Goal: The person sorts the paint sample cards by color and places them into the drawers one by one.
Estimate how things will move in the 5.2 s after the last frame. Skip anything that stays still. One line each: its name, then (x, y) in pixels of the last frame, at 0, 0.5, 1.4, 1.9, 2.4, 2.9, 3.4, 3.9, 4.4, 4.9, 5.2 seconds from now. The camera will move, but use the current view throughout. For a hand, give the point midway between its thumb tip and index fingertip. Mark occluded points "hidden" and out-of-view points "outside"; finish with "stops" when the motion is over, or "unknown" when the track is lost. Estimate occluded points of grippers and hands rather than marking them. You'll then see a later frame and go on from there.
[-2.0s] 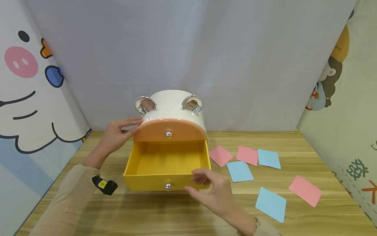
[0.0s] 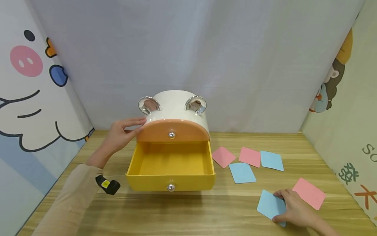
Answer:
blue paint sample card: (272, 207) (273, 207) (269, 187) (243, 150) (207, 146) (183, 156) (166, 162) (160, 162) (157, 166) (158, 169) (158, 169)
right hand: (265, 203) (266, 200) (267, 170) (245, 138) (214, 133) (191, 143) (175, 149) (169, 151) (167, 154) (170, 153) (189, 139)

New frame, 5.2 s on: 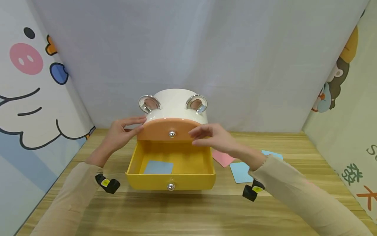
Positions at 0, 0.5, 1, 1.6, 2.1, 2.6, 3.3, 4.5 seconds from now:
blue paint sample card: (242, 172) (242, 172) (243, 173) (246, 173) (251, 181) (253, 186) (253, 187) (244, 149)
right hand: (189, 138) (237, 145) (234, 168) (235, 170) (238, 165) (241, 175) (247, 181) (244, 139)

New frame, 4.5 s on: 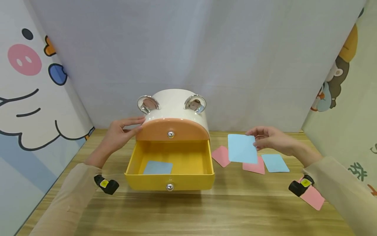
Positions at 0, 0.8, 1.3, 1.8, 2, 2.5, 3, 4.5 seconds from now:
blue paint sample card: (243, 149) (197, 151) (178, 163) (175, 164) (176, 165) (176, 169) stops
right hand: (243, 139) (204, 140) (185, 151) (182, 154) (185, 153) (229, 133) (268, 154) (271, 154)

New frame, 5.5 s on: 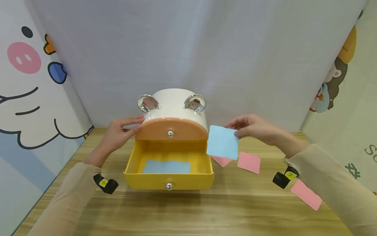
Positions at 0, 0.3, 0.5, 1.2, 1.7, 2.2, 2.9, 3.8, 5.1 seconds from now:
yellow drawer: (170, 169) (170, 169) (170, 169) (170, 169) (170, 169) (170, 169) (170, 170) (169, 159) (172, 148)
blue paint sample card: (223, 142) (203, 151) (194, 157) (184, 164) (184, 165) (184, 165) (184, 165) (184, 165) hidden
right hand: (225, 131) (207, 137) (198, 141) (187, 151) (192, 145) (180, 178) (169, 185) (168, 170) (172, 151)

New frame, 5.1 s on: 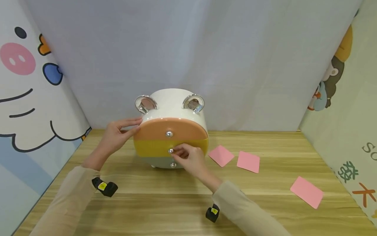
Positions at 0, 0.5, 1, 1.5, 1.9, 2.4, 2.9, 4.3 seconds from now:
gray-green drawer: (170, 163) (170, 163) (172, 162) (172, 162) (172, 162) (172, 168) (172, 175) (172, 179)
right hand: (171, 152) (176, 164) (173, 163) (172, 161) (172, 162) (171, 171) (171, 183) (189, 193)

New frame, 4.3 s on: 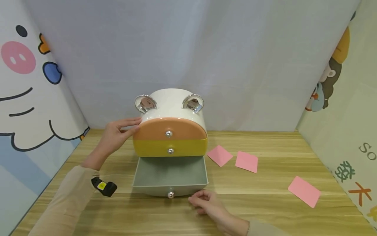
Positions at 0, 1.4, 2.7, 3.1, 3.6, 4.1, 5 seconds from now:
pink paint sample card: (247, 162) (247, 161) (217, 165) (197, 168) (181, 172) (170, 176) (171, 177)
right hand: (188, 192) (243, 160) (219, 154) (202, 157) (186, 160) (176, 165) (199, 149)

